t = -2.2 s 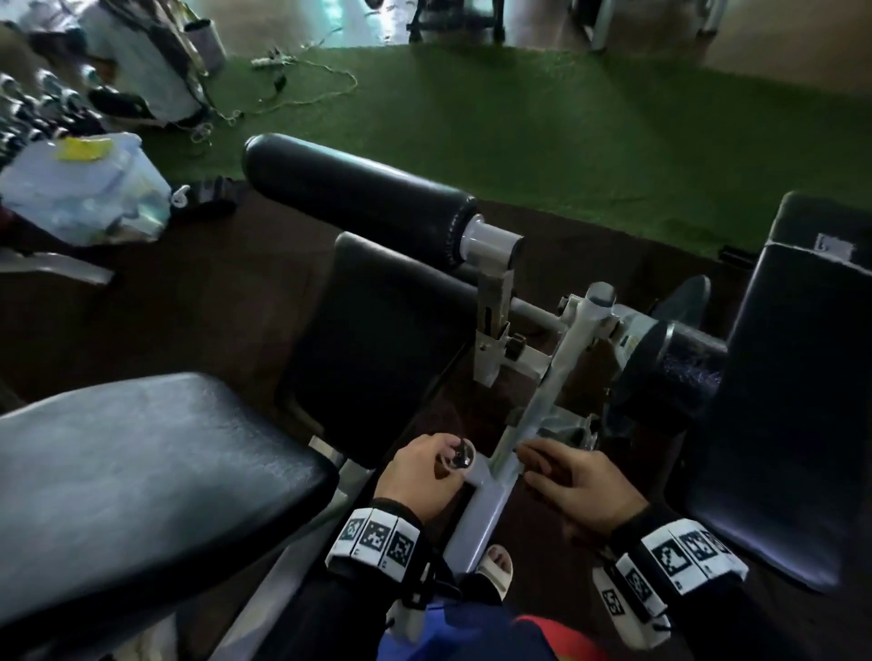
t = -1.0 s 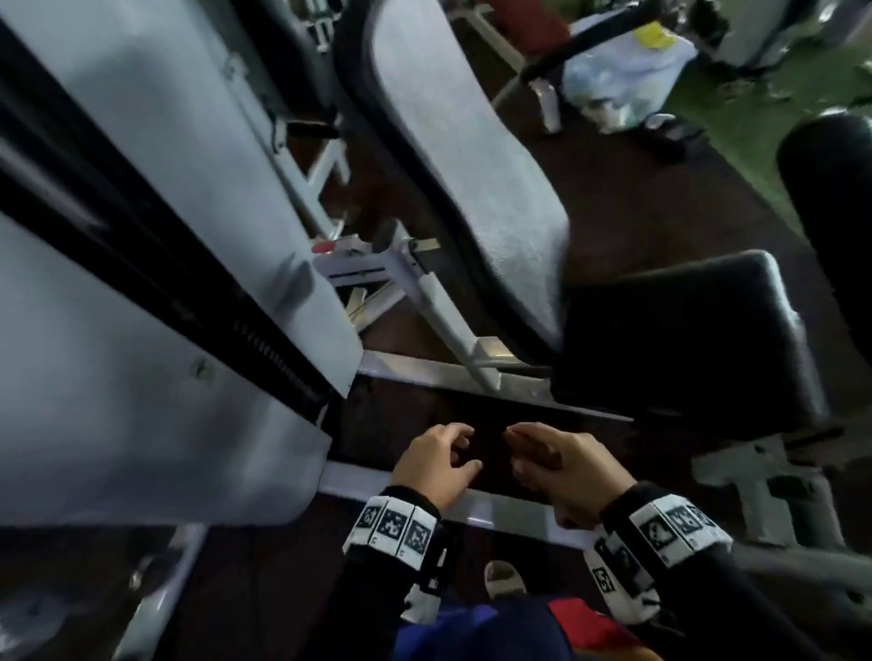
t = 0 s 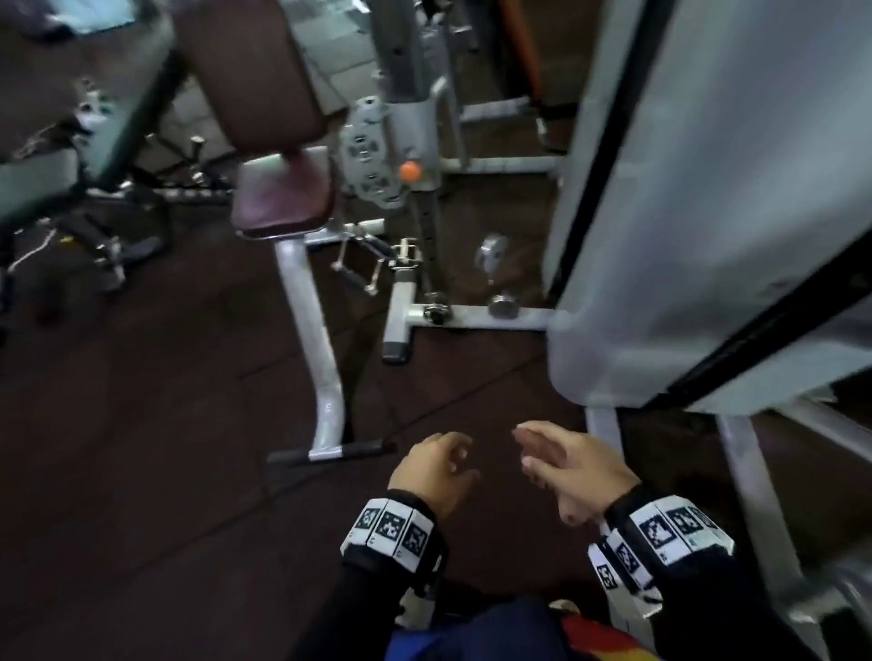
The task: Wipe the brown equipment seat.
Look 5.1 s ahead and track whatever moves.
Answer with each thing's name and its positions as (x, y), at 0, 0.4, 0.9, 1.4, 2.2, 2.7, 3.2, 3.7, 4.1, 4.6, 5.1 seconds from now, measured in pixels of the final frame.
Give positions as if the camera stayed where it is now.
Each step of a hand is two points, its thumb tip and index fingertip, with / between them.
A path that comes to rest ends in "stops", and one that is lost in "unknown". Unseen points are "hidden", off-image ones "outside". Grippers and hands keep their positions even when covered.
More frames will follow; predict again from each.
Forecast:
brown cleaning cloth: (545, 450) (296, 432) (125, 437) (21, 367) outside (44, 226) (147, 164) (196, 147) (249, 165) (305, 195) (320, 185)
left hand: (476, 474)/(474, 442) (239, 477)/(237, 453) (92, 505)/(87, 491) outside outside (20, 237)/(32, 229) (117, 169)/(130, 164) (178, 139)/(193, 136) (229, 149)/(241, 150) (269, 186)/(284, 171) (270, 188)/(282, 172)
right hand: (523, 463)/(514, 430) (276, 453)/(268, 428) (116, 459)/(102, 445) (14, 385)/(0, 377) outside (35, 234)/(32, 221) (136, 167)/(146, 158) (187, 146)/(202, 139) (240, 166)/(256, 159) (292, 200)/(310, 193) (308, 188)/(322, 181)

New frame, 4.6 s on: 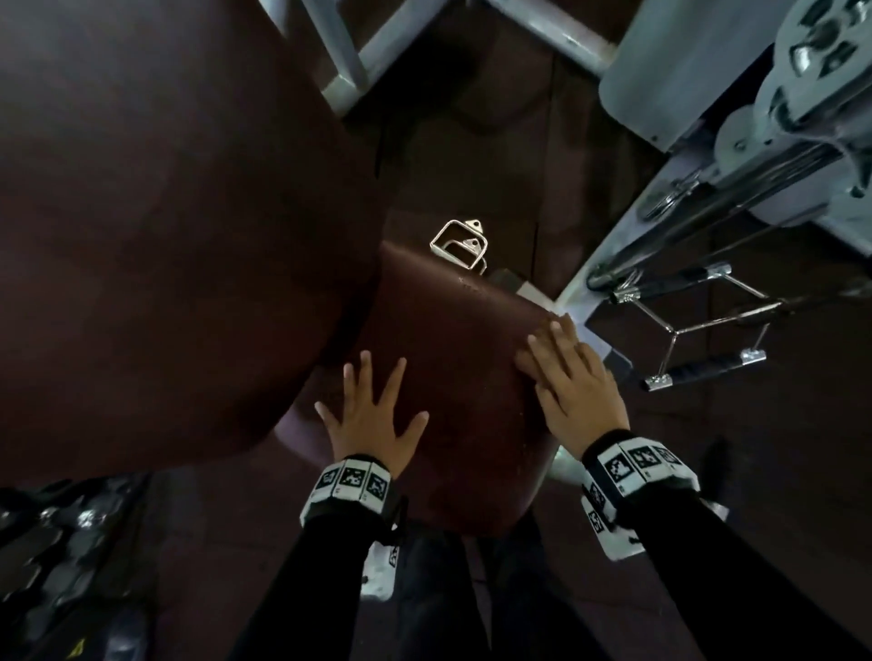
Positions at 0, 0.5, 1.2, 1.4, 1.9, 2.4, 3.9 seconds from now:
brown cleaning cloth: (542, 352) (516, 307) (512, 305) (486, 346) (514, 312) (501, 414) (444, 486)
left hand: (425, 411)/(398, 356) (425, 411)/(396, 362) (426, 411)/(397, 362) (426, 413)/(397, 363) (426, 411)/(397, 363) (428, 410)/(399, 361) (363, 425)/(353, 383)
right hand: (539, 386)/(534, 338) (498, 334)/(494, 296) (507, 335)/(493, 300) (462, 384)/(442, 351) (508, 345)/(491, 311) (503, 445)/(502, 400) (441, 527)/(407, 494)

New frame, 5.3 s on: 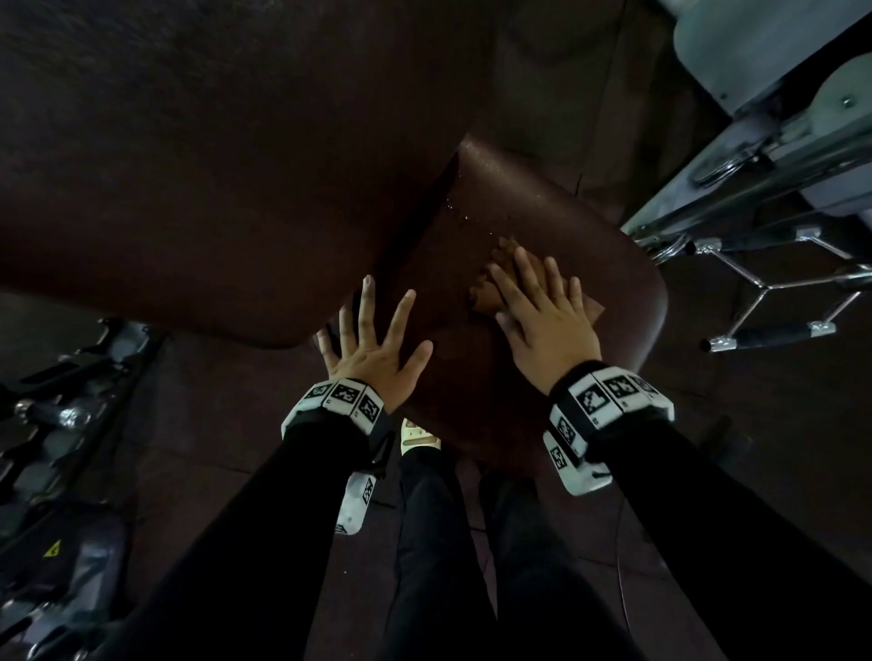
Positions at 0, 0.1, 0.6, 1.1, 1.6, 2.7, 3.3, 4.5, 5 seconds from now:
brown cleaning cloth: (518, 284) (508, 269) (490, 264) (508, 172) (462, 215) (505, 184) (477, 317) (379, 349) (425, 286)
left hand: (431, 341)/(411, 289) (432, 342)/(412, 289) (433, 341)/(413, 288) (432, 340)/(411, 289) (433, 340)/(412, 288) (431, 340)/(410, 290) (454, 335)/(417, 287) (413, 363)/(351, 336) (456, 307)/(412, 262)
right hand: (500, 313)/(496, 264) (487, 301)/(486, 250) (480, 323)/(470, 277) (510, 220)/(501, 174) (450, 266)/(425, 220) (498, 241)/(485, 187) (556, 322)/(586, 277) stops

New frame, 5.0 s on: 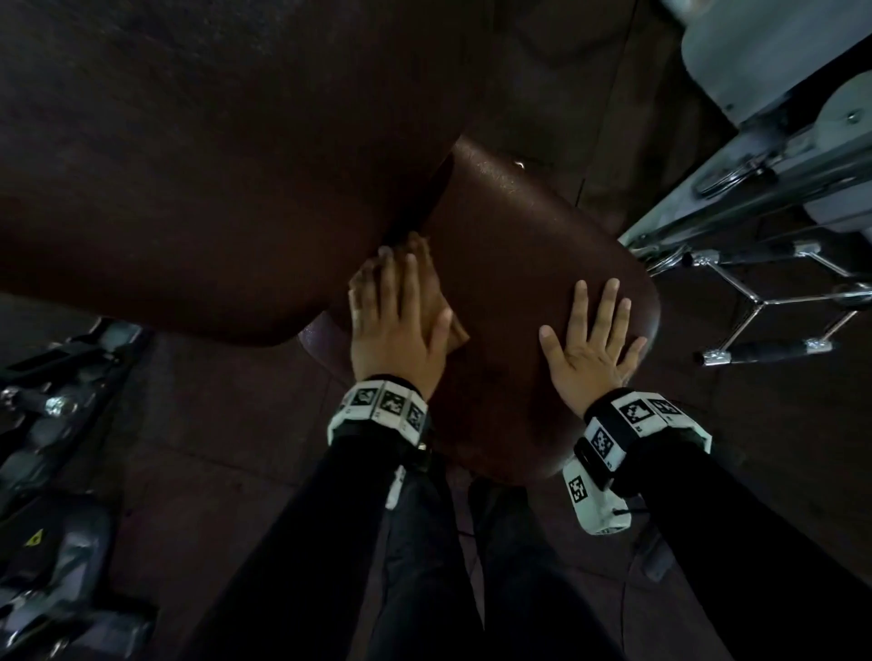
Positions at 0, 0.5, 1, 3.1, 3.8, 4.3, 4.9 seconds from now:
brown cleaning cloth: (413, 289) (410, 364) (360, 318) (508, 195) (562, 231) (548, 232) (597, 282)
left hand: (444, 311)/(402, 264) (452, 381)/(396, 344) (383, 316)/(337, 294) (416, 309)/(395, 269) (413, 307)/(388, 267) stops
right hand: (542, 328)/(578, 281) (540, 328)/(576, 281) (540, 327)/(581, 280) (493, 144)/(479, 135) (554, 190)/(530, 184) (547, 182)/(532, 176) (603, 231)/(593, 218)

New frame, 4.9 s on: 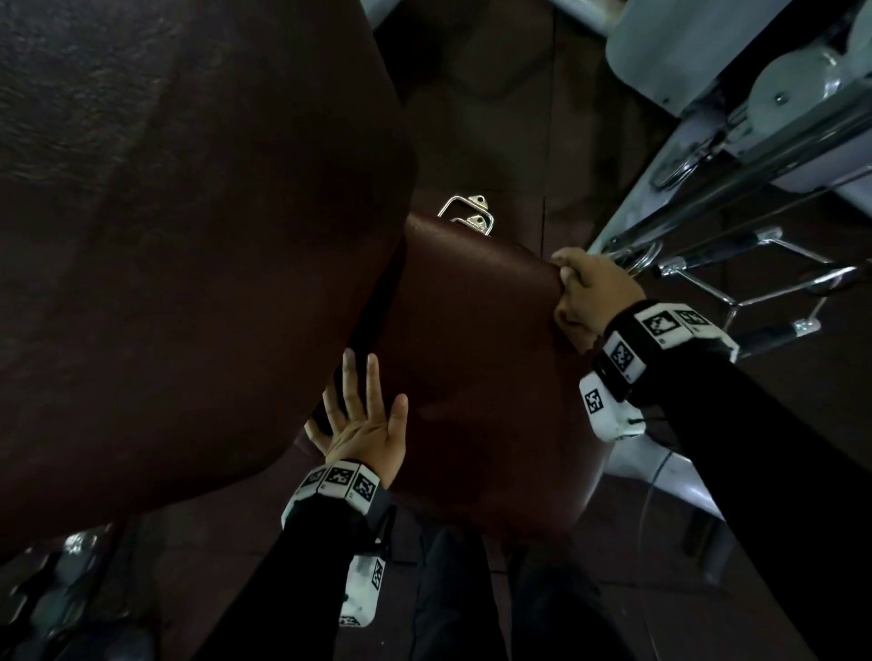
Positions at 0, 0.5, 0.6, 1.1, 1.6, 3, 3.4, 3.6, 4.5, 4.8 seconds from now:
brown cleaning cloth: (572, 320) (617, 367) (619, 381) (607, 440) (569, 517) (500, 463) (484, 516) (479, 513) (329, 444) (349, 457)
left hand: (396, 395)/(365, 356) (396, 394)/(364, 354) (397, 394)/(365, 354) (401, 395)/(370, 354) (402, 395)/(371, 352) (526, 461)/(455, 454) (492, 505)/(430, 526) (476, 504)/(424, 521) (316, 423)/(276, 430) (359, 445)/(303, 464)
right hand: (565, 272)/(554, 258) (622, 327)/(633, 294) (624, 347)/(650, 308) (608, 419)/(649, 380) (558, 498)/(624, 461) (537, 403)/(546, 339) stops

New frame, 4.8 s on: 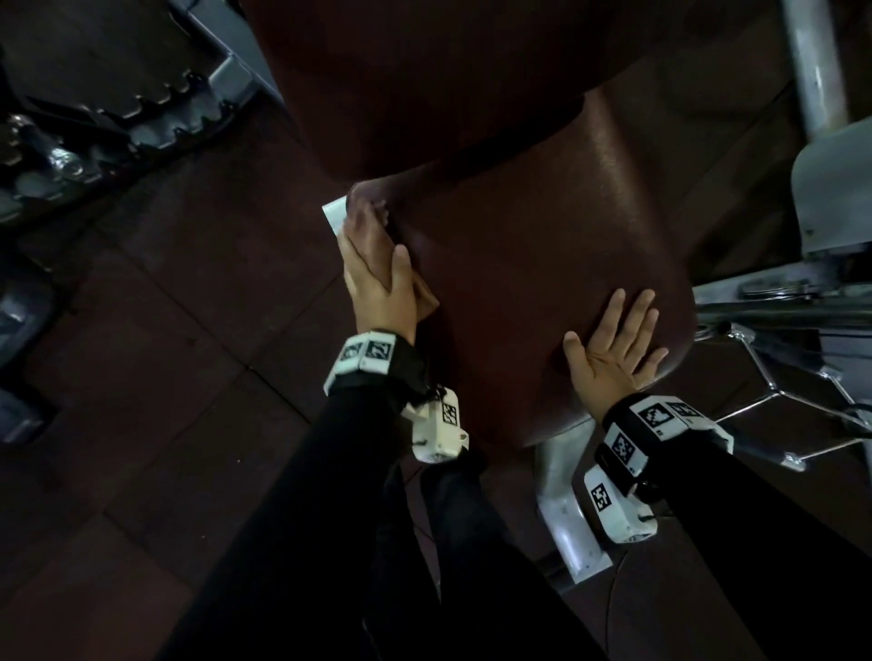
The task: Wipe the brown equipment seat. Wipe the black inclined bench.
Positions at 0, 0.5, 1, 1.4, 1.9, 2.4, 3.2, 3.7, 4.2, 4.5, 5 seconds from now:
brown cleaning cloth: (381, 252) (434, 368) (442, 404) (464, 438) (555, 483) (360, 451) outside outside outside hidden hidden
left hand: (401, 246)/(338, 226) (444, 382)/(417, 324) (471, 424)/(452, 346) (505, 471)/(495, 368) (606, 538)/(600, 384) (421, 516)/(379, 344) outside outside unknown
right hand: (565, 335)/(619, 290) (568, 348)/(611, 298) (607, 451)/(613, 391) (703, 511)/(702, 419) outside (726, 505)/(705, 402) outside outside unknown

